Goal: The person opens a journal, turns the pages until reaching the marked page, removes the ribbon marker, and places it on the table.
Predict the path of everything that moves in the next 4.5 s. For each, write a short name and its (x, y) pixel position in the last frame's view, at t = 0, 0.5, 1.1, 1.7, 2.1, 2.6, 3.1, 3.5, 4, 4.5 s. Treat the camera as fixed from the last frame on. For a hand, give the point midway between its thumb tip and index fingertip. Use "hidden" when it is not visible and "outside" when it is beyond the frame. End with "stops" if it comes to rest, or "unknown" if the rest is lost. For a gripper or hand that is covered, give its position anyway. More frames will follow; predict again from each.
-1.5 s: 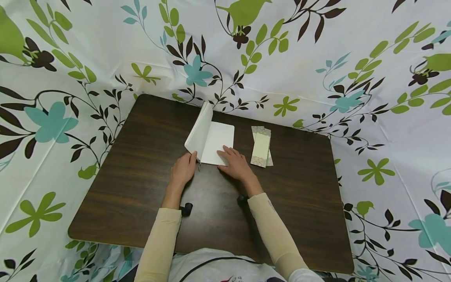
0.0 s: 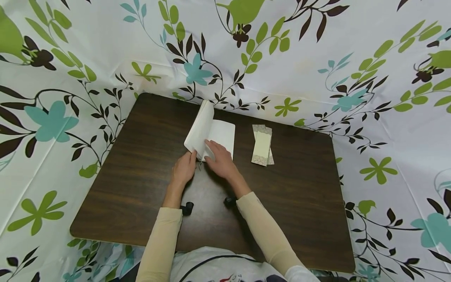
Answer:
right hand: (203, 149) (198, 151) (206, 157) (214, 157) (215, 157) (221, 158) (226, 148) (212, 148) (215, 143) (218, 144)

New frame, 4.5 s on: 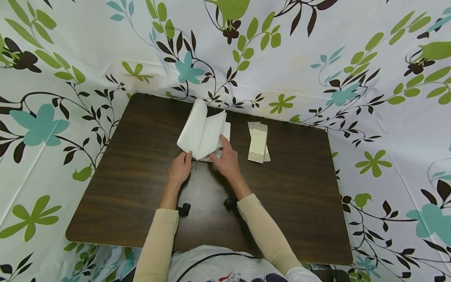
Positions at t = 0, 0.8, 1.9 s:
right hand: (212, 143) (201, 149) (207, 149)

